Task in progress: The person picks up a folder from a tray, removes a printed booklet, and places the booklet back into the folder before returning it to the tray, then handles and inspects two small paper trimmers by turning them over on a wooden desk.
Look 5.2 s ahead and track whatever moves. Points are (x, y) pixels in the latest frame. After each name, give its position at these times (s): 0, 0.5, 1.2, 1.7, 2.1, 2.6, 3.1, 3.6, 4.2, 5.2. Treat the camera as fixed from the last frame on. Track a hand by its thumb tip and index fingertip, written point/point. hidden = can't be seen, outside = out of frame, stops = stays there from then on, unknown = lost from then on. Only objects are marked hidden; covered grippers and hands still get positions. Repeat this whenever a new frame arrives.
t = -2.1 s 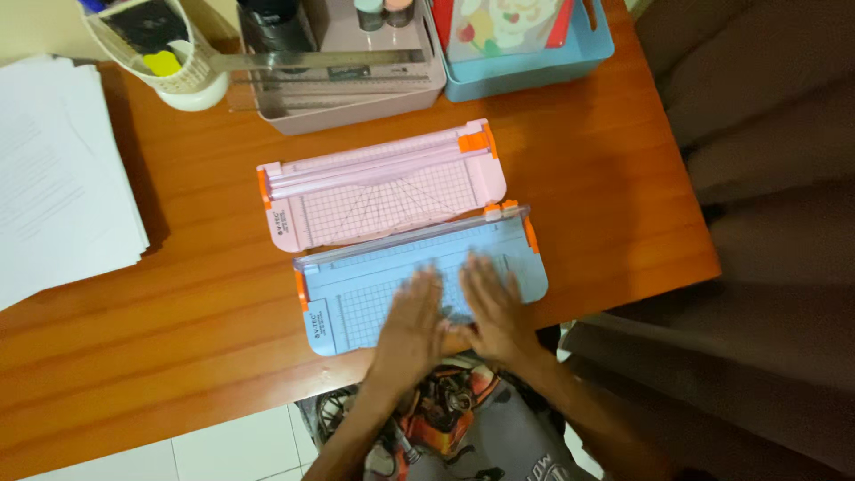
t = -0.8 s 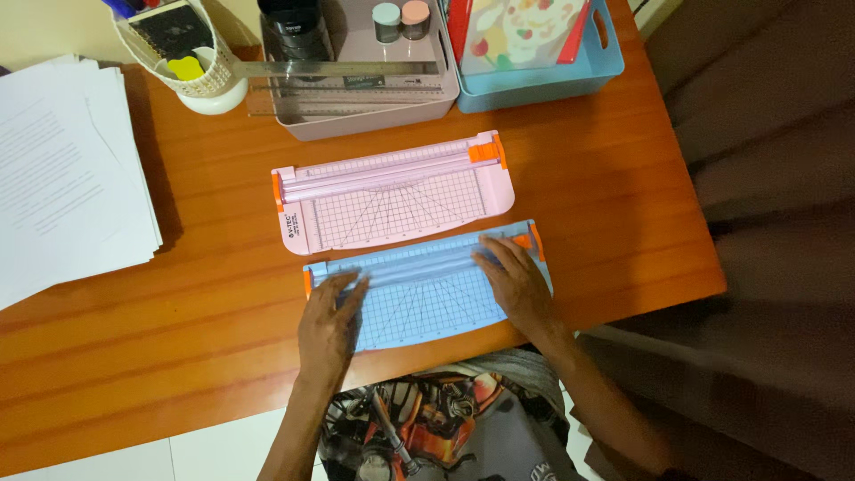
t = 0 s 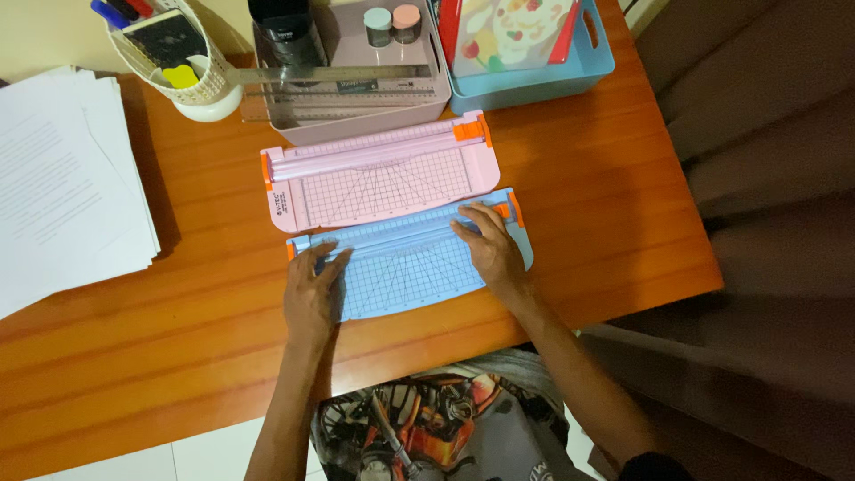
left hand: (336, 270)/(347, 252) (337, 271)/(344, 250) (343, 272)/(346, 250) (441, 262)/(423, 220) (378, 276)/(343, 235) (319, 283)/(275, 253) (311, 259)/(280, 248) (299, 269)/(251, 241) (300, 280)/(249, 251) (342, 267)/(325, 240)
right hand: (471, 238)/(453, 225) (455, 250)/(482, 206) (410, 264)/(430, 220) (449, 257)/(464, 213) (450, 256)/(468, 211) (501, 242)/(525, 205) (495, 227)/(530, 191) (425, 246)/(452, 193) (447, 234)/(464, 189) (430, 250)/(449, 232)

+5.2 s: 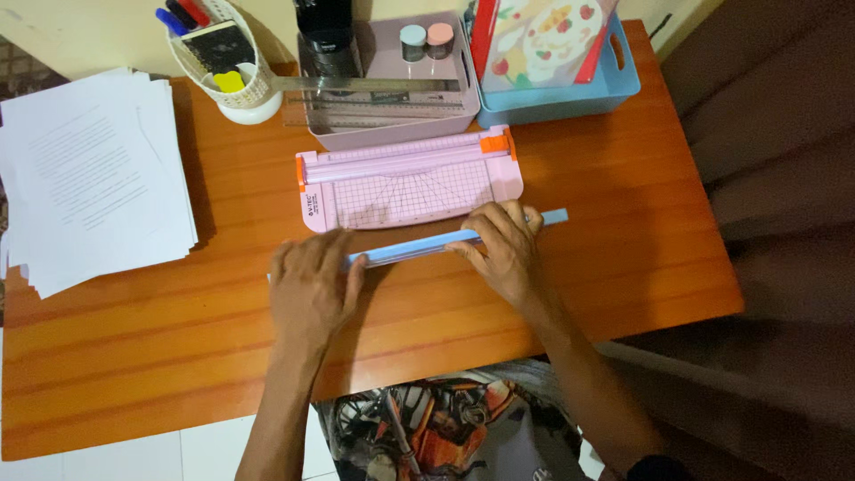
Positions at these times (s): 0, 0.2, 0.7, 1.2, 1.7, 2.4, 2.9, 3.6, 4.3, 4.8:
blue paper trimmer: (418, 249) (425, 257) (432, 262) (430, 261) (431, 261) (432, 264) (421, 263) stops
left hand: (362, 260)/(347, 233) (386, 283)/(384, 255) (396, 310)/(401, 285) (394, 314)/(400, 289) (395, 313)/(401, 290) (324, 299)/(307, 277) (374, 273)/(353, 240) (418, 286)/(399, 255) (450, 301)/(433, 260) (372, 309)/(331, 272)
right hand: (447, 248)/(466, 231) (459, 270)/(476, 253) (468, 301)/(474, 290) (504, 286)/(531, 249) (501, 257)/(517, 214) (437, 313)/(425, 285) (433, 314)/(420, 286) (480, 301)/(502, 248) (450, 282)/(455, 244) (447, 285)/(455, 248)

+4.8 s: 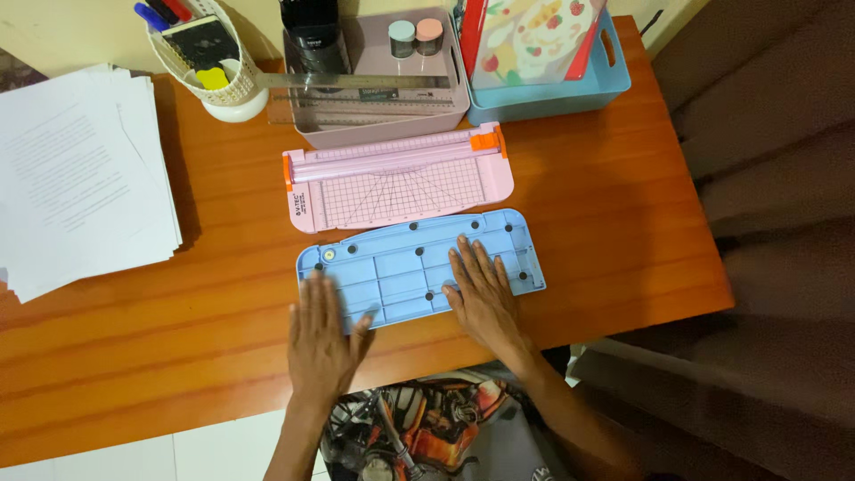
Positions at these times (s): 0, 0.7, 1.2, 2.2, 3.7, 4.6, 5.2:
blue paper trimmer: (419, 271) (418, 278) (424, 280) (429, 286) (419, 268) stops
left hand: (369, 314)/(327, 275) (388, 281)/(355, 243) (395, 284)/(360, 244) (399, 296)/(370, 233) (416, 266)/(407, 244) (435, 277)/(434, 233) (347, 286)/(317, 246)
right hand: (445, 289)/(453, 252) (443, 296)/(452, 257) (416, 279)/(431, 232) (466, 267)/(484, 230) (474, 268)/(503, 212) (460, 254)/(460, 224) (460, 257)/(458, 229)

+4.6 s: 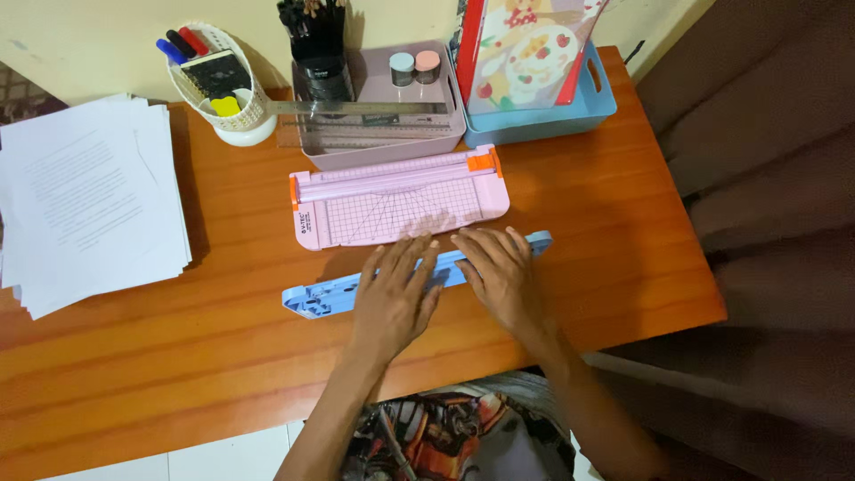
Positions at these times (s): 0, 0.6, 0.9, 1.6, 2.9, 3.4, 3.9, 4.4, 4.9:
blue paper trimmer: (417, 274) (417, 277) (417, 276) (416, 277) (428, 315) (436, 310) (498, 294) (599, 240) (623, 236)
left hand: (433, 287)/(432, 245) (350, 296)/(321, 258) (286, 320)/(276, 266) (404, 282)/(395, 248) (406, 349)/(415, 328) (409, 355)/(434, 328) (466, 334)/(487, 313) (538, 241)/(562, 220) (571, 229)/(586, 213)
right hand: (457, 266)/(456, 237) (457, 268)/(455, 242) (458, 265)/(454, 238) (467, 273)/(479, 225) (489, 293)/(487, 276) (444, 309)/(445, 271) (486, 301)/(500, 259) (590, 230)/(618, 217) (617, 222)/(648, 215)

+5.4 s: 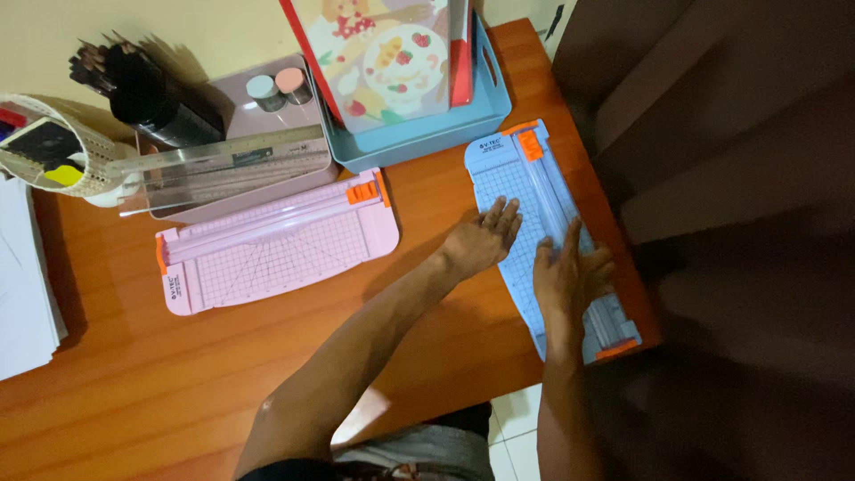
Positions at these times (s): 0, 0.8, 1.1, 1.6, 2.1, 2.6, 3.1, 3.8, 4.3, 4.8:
blue paper trimmer: (548, 243) (567, 226) (573, 222) (572, 229) (550, 234) stops
pink paper trimmer: (278, 244) (278, 244) (278, 244) (278, 244) (298, 250) (286, 255) (286, 261) (282, 261) (286, 265) (277, 265)
left hand: (497, 239)/(516, 216) (552, 250)/(547, 206) (554, 246)/(551, 200) (551, 250)/(546, 200) (272, 281)/(248, 253) (256, 293)/(223, 266) (243, 264)/(228, 231) (267, 259)/(248, 223) (271, 257)/(252, 226) (309, 254)/(294, 218)
right hand: (545, 244)/(579, 222) (561, 232)/(577, 206) (566, 227)/(583, 201) (566, 229)/(595, 200) (366, 271)/(370, 238) (347, 276)/(351, 238) (340, 239)/(336, 211) (336, 236)/(347, 191) (331, 236)/(345, 195) (345, 231)/(349, 196)

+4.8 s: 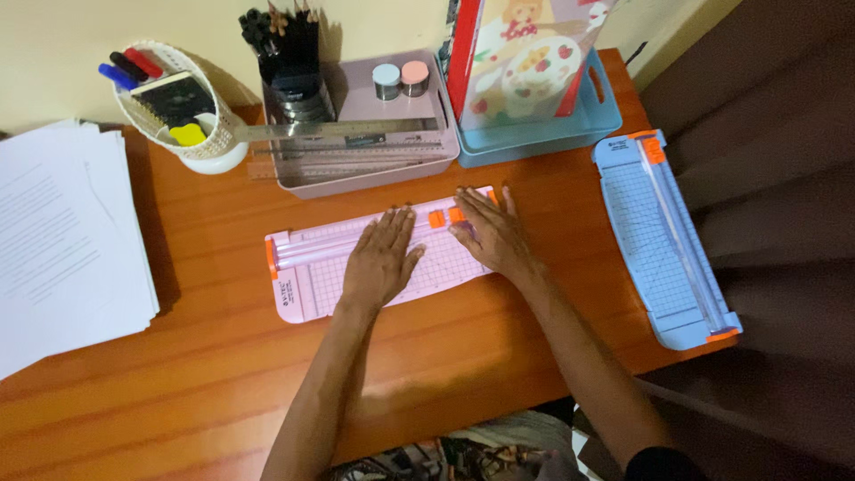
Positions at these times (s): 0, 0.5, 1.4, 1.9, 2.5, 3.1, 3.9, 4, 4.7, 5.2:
left hand: (422, 248)/(410, 212) (333, 258)/(300, 224) (319, 262)/(271, 230) (458, 258)/(441, 215) (382, 271)/(348, 229) (364, 247)/(362, 218) (375, 249)/(371, 222) (376, 247)/(371, 222) (382, 253)/(394, 226) (318, 259)/(320, 222)
right hand: (455, 229)/(461, 195) (455, 237)/(473, 188) (375, 262)/(389, 214) (454, 240)/(465, 201) (455, 233)/(468, 195) (456, 228)/(455, 206) (416, 259)/(411, 231) (436, 248)/(434, 226) (435, 224)/(426, 213) (444, 218)/(432, 210)

